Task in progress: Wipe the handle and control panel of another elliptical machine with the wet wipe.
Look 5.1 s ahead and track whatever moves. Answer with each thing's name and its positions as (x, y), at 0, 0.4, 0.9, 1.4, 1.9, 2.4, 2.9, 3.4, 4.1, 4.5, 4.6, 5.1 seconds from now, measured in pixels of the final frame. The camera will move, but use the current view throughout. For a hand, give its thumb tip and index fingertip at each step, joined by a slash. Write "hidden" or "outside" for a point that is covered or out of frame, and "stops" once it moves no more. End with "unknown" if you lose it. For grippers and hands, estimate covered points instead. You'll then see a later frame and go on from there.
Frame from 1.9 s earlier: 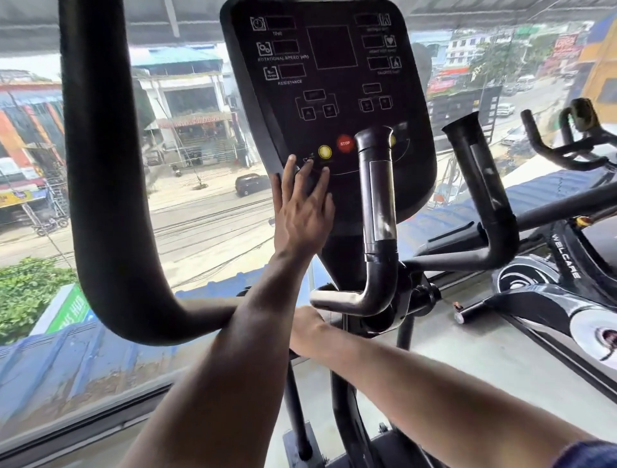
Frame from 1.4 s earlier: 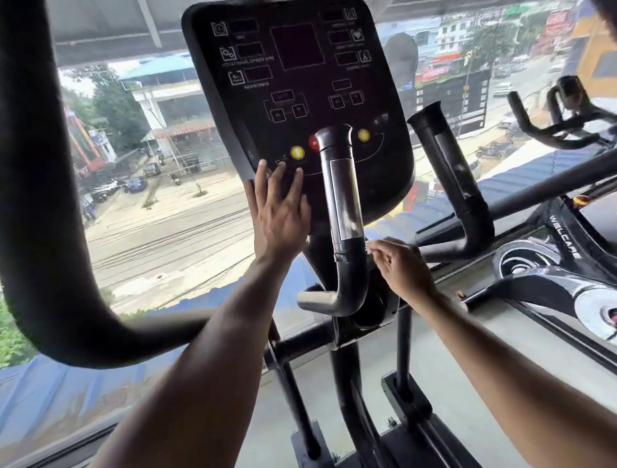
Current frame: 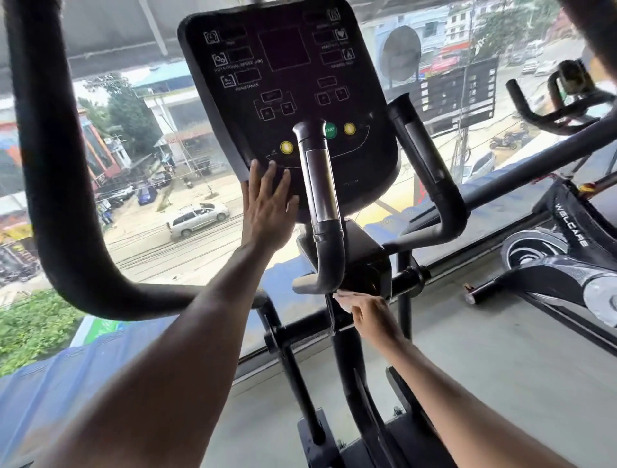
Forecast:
white wet wipe: (339, 296) (332, 321) (277, 249) (138, 54) outside outside outside outside outside outside outside outside
long black elliptical swing handle: (72, 251) (72, 251) (72, 251) (119, 237) (130, 246) (131, 280) (132, 311) (135, 309) (110, 307) (100, 316) (97, 316) (94, 321)
left hand: (292, 194)/(284, 172) (281, 246)/(264, 206) (176, 206)/(187, 162) (87, 118)/(59, 97) (80, 130)/(26, 87) (75, 167)/outside (73, 182)/outside (96, 202)/outside (86, 256)/outside (76, 267)/outside (79, 269)/outside (94, 297)/outside
right hand: (360, 304)/(338, 295) (346, 333)/(329, 322) (296, 264)/(272, 242) (173, 95)/(142, 57) (82, 37)/outside (47, 16)/outside outside outside outside (1, 38)/outside (27, 108)/outside outside

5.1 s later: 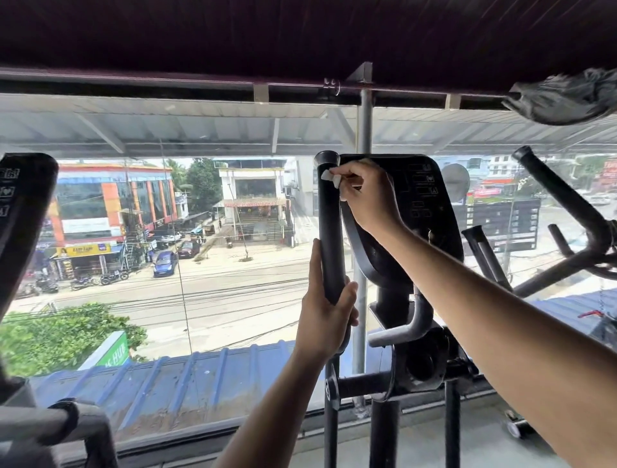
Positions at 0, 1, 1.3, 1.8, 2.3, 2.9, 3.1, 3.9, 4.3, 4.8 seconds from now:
white wet wipe: (332, 178) (329, 210) (329, 242) (316, 209) (318, 216) (324, 251) (326, 256) (319, 232) (309, 215) (307, 221)
long black elliptical swing handle: (335, 299) (337, 297) (337, 307) (339, 300) (333, 298) (333, 286) (335, 287) (333, 274) (333, 270) (337, 270)
left hand: (352, 286)/(317, 239) (357, 292)/(319, 251) (361, 303)/(319, 262) (358, 307)/(320, 265) (356, 318)/(332, 274) (310, 195)/(309, 163) (344, 190)/(346, 161) (331, 175)/(336, 145) (322, 169)/(331, 148) (325, 170)/(334, 163)
right hand: (342, 187)/(330, 181) (341, 204)/(326, 202) (339, 241)/(326, 246) (325, 224)/(323, 225) (328, 225)/(321, 225) (335, 266)/(324, 260) (333, 262)/(322, 259) (315, 248)/(315, 242) (318, 223)/(307, 216) (320, 230)/(314, 226)

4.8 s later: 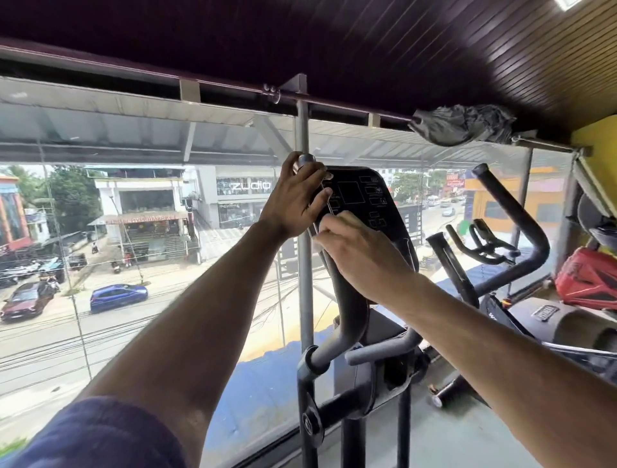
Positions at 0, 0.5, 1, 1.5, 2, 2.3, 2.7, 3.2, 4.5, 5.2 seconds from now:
white wet wipe: (316, 243) (330, 270) (317, 246) (333, 265) (346, 267) (353, 306) (349, 274) (334, 251) (343, 356) (332, 362)
long black elliptical swing handle: (349, 294) (351, 296) (353, 297) (350, 301) (352, 300) (350, 292) (349, 300) (350, 308) (338, 296) (334, 299)
left hand: (325, 183)/(325, 175) (325, 182)/(328, 182) (322, 175)/(327, 179) (332, 192)/(332, 181) (327, 193)/(327, 175) (330, 197)/(321, 167) (330, 197)/(319, 168) (331, 197)/(322, 171) (349, 247)/(338, 213) (346, 247)/(336, 216)
right hand: (334, 253)/(325, 249) (350, 275)/(339, 276) (333, 254)/(322, 258) (343, 266)/(335, 266) (348, 271)/(342, 270) (360, 314)/(351, 312) (357, 279)/(348, 279) (340, 263)/(334, 261) (343, 362)/(346, 343) (332, 365)/(327, 355)

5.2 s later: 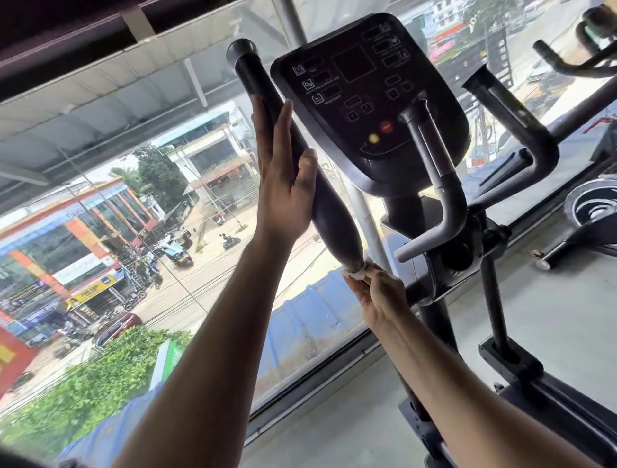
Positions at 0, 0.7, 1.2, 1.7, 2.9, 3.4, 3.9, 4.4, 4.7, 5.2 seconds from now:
white wet wipe: (357, 272) (356, 273) (360, 261) (375, 298) (294, 301) (308, 280) (323, 258) (345, 263) (346, 266) (352, 265)
long black elliptical swing handle: (330, 212) (329, 211) (331, 208) (368, 264) (368, 264) (368, 264) (368, 264) (352, 255) (346, 248) (343, 247)
left hand: (306, 151)/(289, 114) (307, 152)/(291, 117) (303, 148)/(284, 114) (317, 255)/(302, 228) unknown
right hand: (356, 275)/(351, 266) (353, 275)/(348, 269) (368, 261)/(358, 254) (383, 294)/(379, 286) (293, 290)/(295, 290) unknown

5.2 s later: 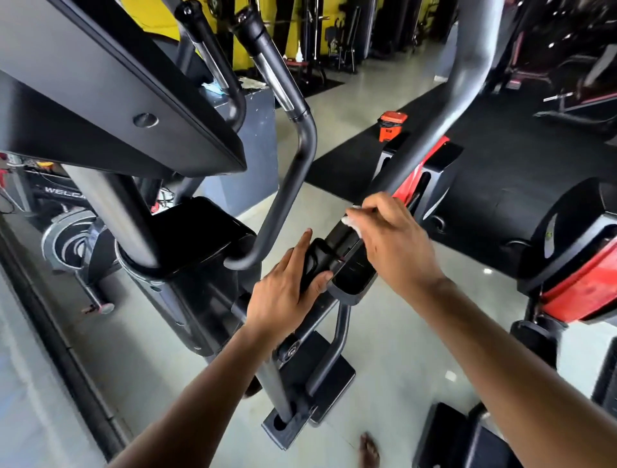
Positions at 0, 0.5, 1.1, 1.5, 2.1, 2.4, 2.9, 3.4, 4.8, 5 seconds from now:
white wet wipe: (351, 222) (339, 216) (368, 189) (363, 202) (392, 162) (410, 131) (430, 113) (458, 98) (328, 238) (391, 158)
long black elliptical swing handle: (448, 106) (454, 98) (458, 91) (461, 84) (464, 79) (466, 76) (468, 65) (467, 70) (466, 83) (465, 85)
left hand: (329, 270)/(309, 228) (328, 272)/(304, 227) (330, 270)/(309, 226) (348, 259)/(324, 208) (357, 245)/(347, 190) (358, 243)/(348, 194) (357, 243)/(347, 196) (356, 236)/(354, 190) (342, 277)/(286, 212) (342, 278)/(293, 212)
right hand: (367, 224)/(360, 207) (363, 227)/(341, 212) (381, 200)/(370, 183) (372, 216)/(361, 205) (400, 166)/(390, 159) (423, 156)/(416, 145) (467, 128)/(441, 106) (463, 110)/(453, 103) (354, 237)/(333, 229) (426, 168)/(399, 156)

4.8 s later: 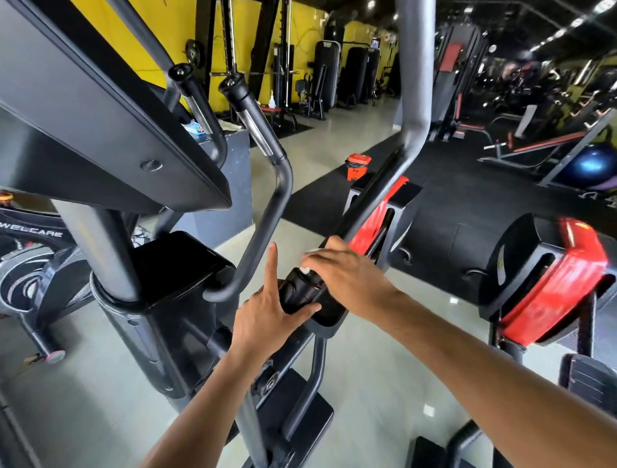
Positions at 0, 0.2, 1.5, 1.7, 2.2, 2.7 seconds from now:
white wet wipe: (306, 267) (358, 197) (408, 134) (408, 136) (405, 132) (427, 109)
long black elliptical swing handle: (413, 140) (413, 141) (412, 117) (413, 117) (412, 111) (414, 99)
left hand: (319, 303)/(267, 244) (319, 304)/(273, 244) (378, 230)/(357, 180) (372, 226)/(354, 181) (374, 231)/(353, 183) (387, 224)/(373, 169)
right hand: (329, 266)/(310, 259) (387, 205)/(364, 195) (440, 144)/(414, 137) (434, 155)/(404, 151) (430, 145)/(401, 148) (432, 118)/(428, 110)

